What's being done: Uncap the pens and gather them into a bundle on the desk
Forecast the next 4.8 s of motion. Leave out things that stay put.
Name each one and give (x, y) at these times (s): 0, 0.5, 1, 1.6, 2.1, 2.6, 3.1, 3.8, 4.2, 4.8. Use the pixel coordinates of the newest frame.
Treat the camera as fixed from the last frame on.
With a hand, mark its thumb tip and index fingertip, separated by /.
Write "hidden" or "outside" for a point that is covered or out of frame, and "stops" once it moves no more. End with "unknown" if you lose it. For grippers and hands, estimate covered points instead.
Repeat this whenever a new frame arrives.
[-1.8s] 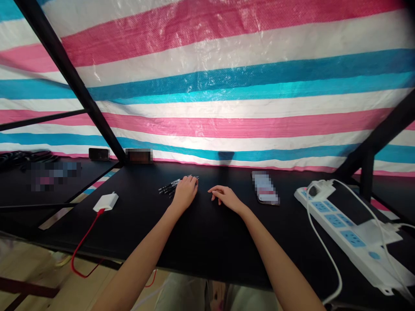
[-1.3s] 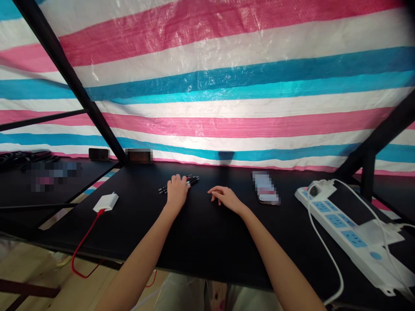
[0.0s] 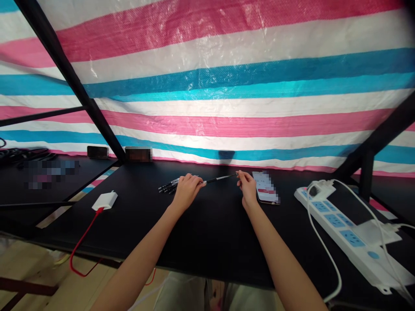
black pen: (205, 182) (206, 189) (214, 203) stops
black pen: hidden hidden hidden hidden (181, 183) (203, 182) (206, 185) (204, 195) (206, 198) (207, 200)
thin pen refill with tip: (226, 177) (230, 192) (223, 200) (213, 200) (215, 198) (216, 195) (215, 201) (215, 201) (215, 201) (214, 204)
thin pen refill with tip: hidden hidden hidden hidden hidden hidden hidden (228, 199) (225, 200) (215, 203)
left hand: (204, 184)/(202, 183) (208, 187)/(204, 191) (214, 195)/(208, 197) (188, 182)/(185, 180) (188, 184)/(184, 182) (202, 184)/(199, 184) (206, 187)/(205, 184) (206, 191)/(200, 195) (209, 193)/(204, 195) (208, 192)/(207, 195)
right hand: (241, 171)/(237, 173) (229, 174)/(230, 182) (221, 186)/(221, 185) (214, 191)/(212, 183) (212, 194)/(211, 195) (220, 181)/(217, 183) (229, 176)/(222, 177) (221, 185)/(219, 185) (223, 193)/(219, 184) (217, 193)/(213, 186)

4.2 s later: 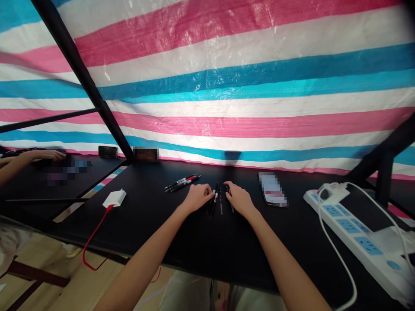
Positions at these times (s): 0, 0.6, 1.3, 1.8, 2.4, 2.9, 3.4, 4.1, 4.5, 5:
black pen: hidden hidden hidden (185, 183) (194, 180) (212, 187) (205, 182) (210, 198) stops
thin pen refill with tip: (231, 200) (221, 204) stops
thin pen refill with tip: hidden hidden hidden hidden hidden hidden (233, 178) (225, 199) (223, 200) (227, 199)
left hand: (215, 194)/(210, 195) (215, 192)/(213, 195) (217, 195)/(212, 197) (191, 181)/(187, 178) (196, 181)/(192, 180) (214, 190)/(210, 188) (207, 184)/(202, 185) (212, 192)/(207, 196) (212, 192)/(209, 196) (188, 181)/(184, 180)
right hand: (229, 193)/(225, 185) (223, 194)/(219, 186) (223, 193)/(218, 186) (223, 193)/(219, 186) (224, 192)/(221, 186) (227, 181)/(221, 179) (251, 172)/(244, 176) (226, 187)/(224, 180) (223, 189)/(219, 184) (225, 185)/(223, 192)

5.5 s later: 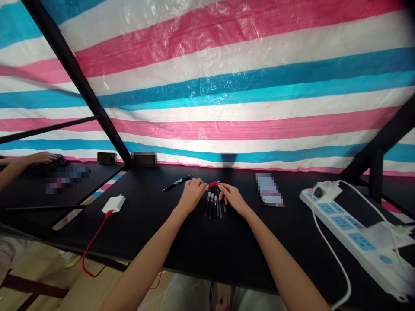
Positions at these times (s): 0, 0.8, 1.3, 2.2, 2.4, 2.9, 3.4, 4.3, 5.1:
pen with red grip: (207, 187) (210, 189) (204, 187) (204, 198) (204, 198) (203, 196) (205, 198) stops
black pen: (177, 182) (177, 182) (177, 182) (177, 182) (177, 182) (177, 182) (177, 182) (179, 182) (206, 186)
red pen refill with tip: hidden hidden (228, 178) (222, 200) (222, 200) (222, 201) (222, 201) (223, 201) hidden
left hand: (207, 188)/(208, 184) (212, 192)/(210, 191) (208, 188)/(204, 188) (210, 191)/(204, 196) (209, 191)/(203, 195) (206, 192)/(201, 194) (209, 193)/(204, 195) (183, 183)/(181, 183) (208, 187)/(208, 185)
right hand: (220, 186)/(216, 186) (224, 181)/(217, 180) (246, 173)/(238, 177) (225, 188)/(221, 186) (224, 190)/(220, 188) (223, 191)/(219, 189) (223, 191)/(219, 189) (225, 191)/(221, 189) (226, 180)/(222, 183)

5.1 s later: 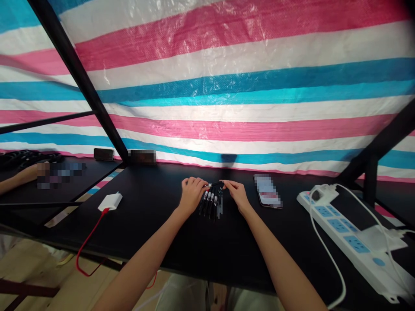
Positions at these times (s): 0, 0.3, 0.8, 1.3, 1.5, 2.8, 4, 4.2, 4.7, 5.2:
black pen: (207, 187) (200, 182) (198, 192) stops
thin pen refill with tip: hidden (237, 181) (232, 198) (230, 200) (227, 200) (223, 200) stops
left hand: (208, 187)/(207, 185) (202, 183)/(201, 183) (201, 187)/(195, 193) (205, 191)/(199, 195) (205, 191)/(200, 195) (202, 185)/(200, 186) (202, 191)/(199, 190) stops
right hand: (226, 181)/(221, 184) (252, 175)/(246, 176) (232, 184)/(230, 190) (229, 187)/(228, 188) (227, 190)/(226, 187) (226, 191)/(230, 194) (226, 195)/(227, 193) (224, 195)/(226, 194) (226, 196)/(227, 194) (228, 197)/(230, 197)

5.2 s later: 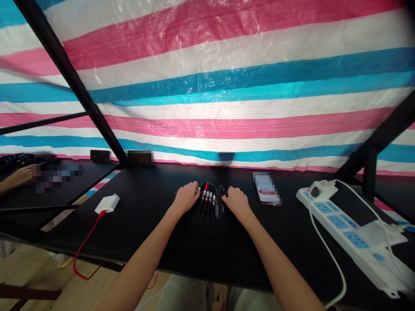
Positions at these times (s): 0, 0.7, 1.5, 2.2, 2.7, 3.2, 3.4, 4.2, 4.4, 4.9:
pen with red grip: (203, 198) (203, 198) (203, 198) (203, 198) (203, 198) (203, 198) (203, 198) (192, 191) (195, 187) (201, 188)
black pen: (198, 194) (198, 194) (203, 185) (207, 186) (208, 187) (193, 176) (183, 178) (178, 183) stops
red pen refill with tip: hidden hidden hidden hidden hidden hidden hidden (228, 191) (229, 191) (228, 180)
thin pen refill with tip: (222, 200) (223, 198) (230, 180) (236, 179) (229, 180) hidden hidden hidden hidden hidden
left hand: (200, 191)/(197, 190) (200, 191)/(197, 190) (204, 186)/(202, 186) (207, 188)/(206, 188) (208, 190)/(207, 189) (193, 177)/(192, 177) (185, 178)/(183, 179) (198, 191)/(194, 192) (201, 186)/(196, 188) (207, 187)/(204, 188)
right hand: (227, 195)/(229, 196) (223, 192)/(225, 197) (227, 178)/(221, 176) (232, 175)/(224, 179) (221, 181)/(218, 181) (222, 190)/(226, 194) (223, 194)/(226, 196) (232, 194)/(233, 194) (227, 191)/(229, 197) (233, 175)/(224, 179)

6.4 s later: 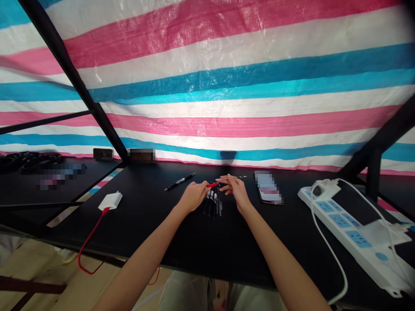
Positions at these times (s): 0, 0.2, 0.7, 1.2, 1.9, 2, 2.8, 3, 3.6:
pen with red grip: (207, 187) (206, 186) (207, 186) (206, 185) (207, 186) (207, 186) (188, 183) (185, 183) (182, 182)
left hand: (210, 188)/(208, 189) (209, 187)/(208, 188) (210, 187)/(209, 188) (209, 186)/(208, 187) (211, 188)/(210, 189) (210, 186)/(209, 188) (196, 181)/(193, 182) (193, 180)/(189, 182) (189, 179)/(187, 179)
right hand: (228, 174)/(222, 178) (231, 173)/(225, 178) (230, 173)/(225, 178) (231, 173)/(224, 178) (224, 178)/(218, 180) (219, 182)/(215, 178) (218, 185)/(212, 187) stops

